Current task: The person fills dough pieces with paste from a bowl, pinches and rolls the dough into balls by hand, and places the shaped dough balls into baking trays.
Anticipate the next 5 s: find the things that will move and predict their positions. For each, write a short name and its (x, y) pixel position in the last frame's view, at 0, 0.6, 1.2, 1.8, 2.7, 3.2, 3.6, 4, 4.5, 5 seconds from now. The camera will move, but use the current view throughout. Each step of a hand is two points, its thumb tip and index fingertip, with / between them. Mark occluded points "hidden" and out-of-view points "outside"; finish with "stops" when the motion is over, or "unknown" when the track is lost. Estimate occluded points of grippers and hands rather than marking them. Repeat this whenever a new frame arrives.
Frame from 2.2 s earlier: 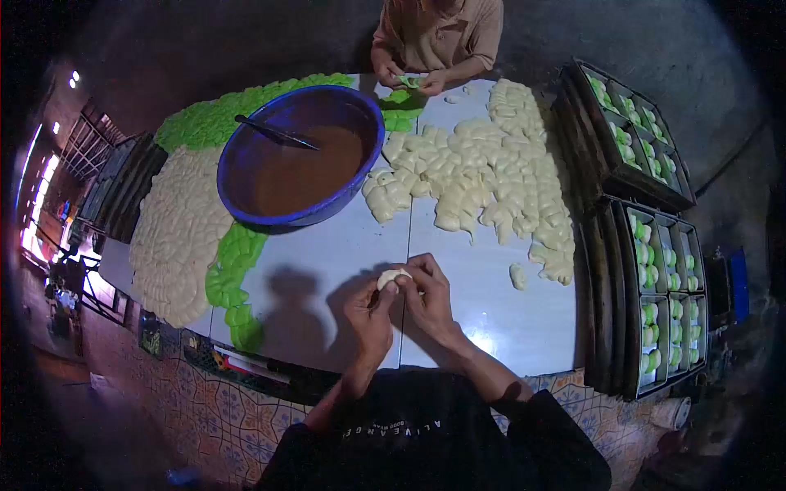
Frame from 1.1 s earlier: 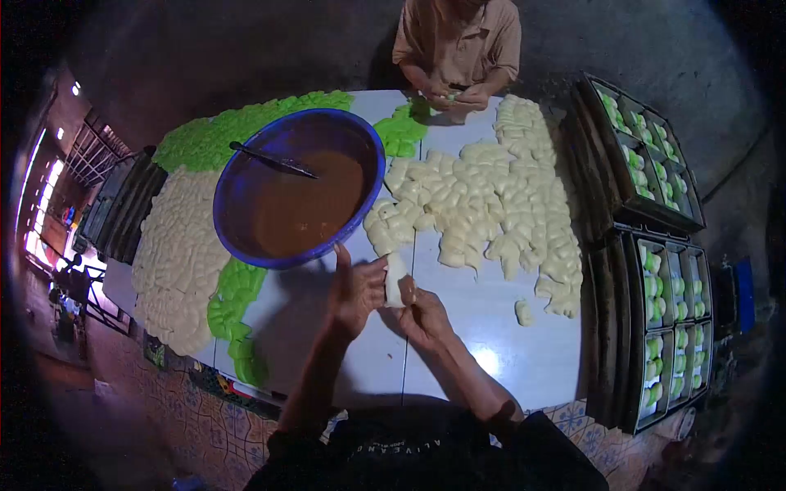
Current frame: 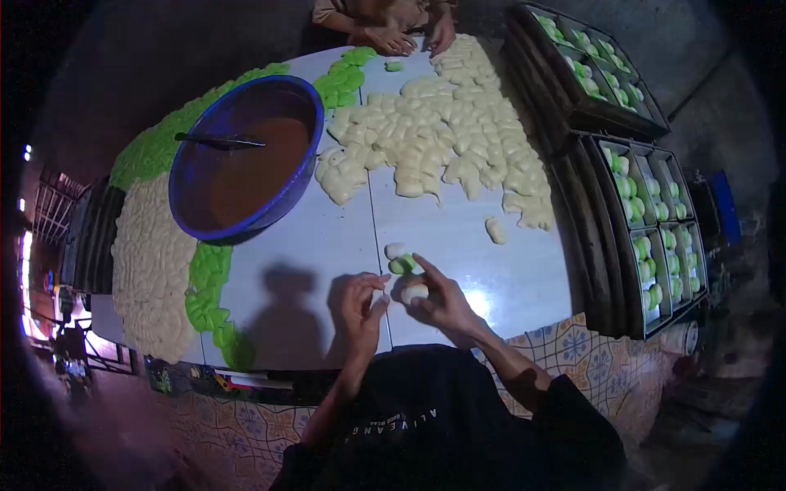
white dough piece: (414, 293) (424, 250) (657, 158) hidden hidden hidden hidden hidden hidden hidden
green dough ball: (402, 264) (431, 261) (654, 163) hidden hidden hidden hidden hidden hidden hidden
white dough piece: (495, 230) (495, 230) (479, 236) (461, 243) (278, 153) (366, 226) (386, 256) (398, 272) stops
left hand: (385, 292)/(374, 272) (384, 242)/(376, 220) (498, 238)/(505, 229) (478, 226)/(472, 194) (253, 127)/(271, 145) (320, 184)/(344, 188) (372, 264)/(372, 253) (384, 282)/(374, 268) (251, 374)/(237, 370) (255, 367)/(223, 351)
right hand: (418, 301)/(416, 254) (421, 255)/(424, 237) (668, 141)/(654, 148) (492, 241)/(493, 210) (394, 232)/(384, 196) (374, 218)/(359, 213) (380, 261)/(375, 243) (388, 277)/(381, 257) (360, 286)/(357, 259) (262, 363)/(256, 355)

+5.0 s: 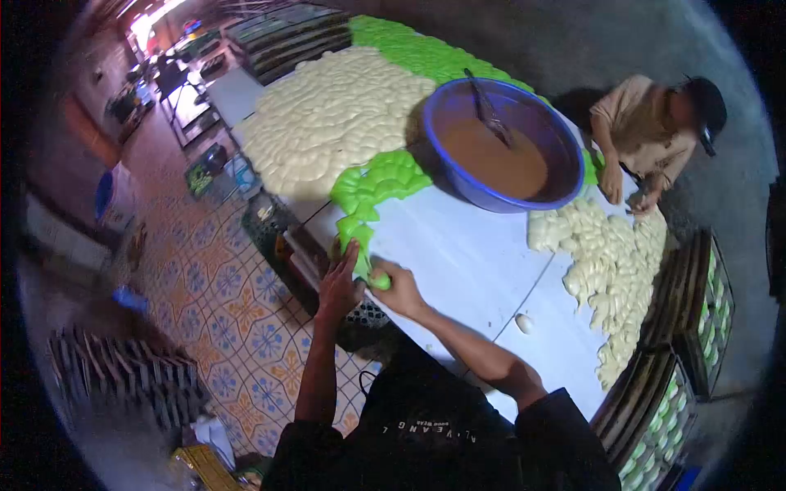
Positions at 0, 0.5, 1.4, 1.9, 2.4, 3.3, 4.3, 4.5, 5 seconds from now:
green dough piece: (379, 280) (541, 301) (520, 197) (553, 272) (532, 325) (543, 310) stops
white dough piece: hidden hidden hidden hidden hidden (587, 283) (555, 314) (575, 309) (537, 194)
left hand: (358, 276)/(355, 238) (537, 300)/(541, 292) (554, 173)/(532, 199) (559, 249)/(550, 254) (540, 309)/(538, 312) (531, 299)/(534, 291) (548, 316)/(555, 313) (556, 272)/(577, 290) (563, 160)/(544, 185)
right hand: (373, 282)/(378, 272) (547, 300)/(559, 286) (568, 292)/(563, 267) (552, 287)/(563, 274) (547, 322)/(552, 309) (573, 284)/(584, 278) (591, 307)/(579, 293) (564, 315)/(574, 277) (566, 295)/(580, 267)

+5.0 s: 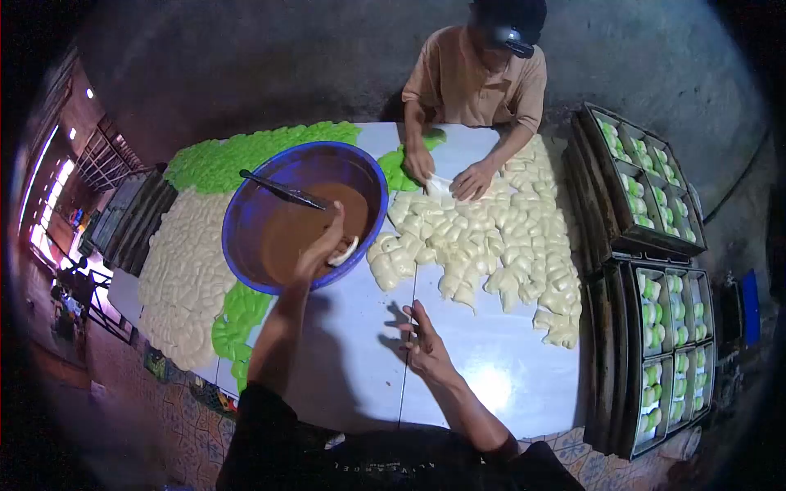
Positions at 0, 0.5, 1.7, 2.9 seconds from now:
green dough piece: (424, 346) (424, 346) (424, 346) (730, 272)
white dough piece: (343, 252) (397, 337) (426, 331) hidden
left hand: (341, 203)/(348, 234) (355, 317)/(392, 319) (364, 356)/(364, 347) (566, 425)/(577, 406)
right hand: (407, 343)/(417, 297) (414, 338)/(406, 333) (435, 329)/(431, 314) (728, 266)/(736, 264)

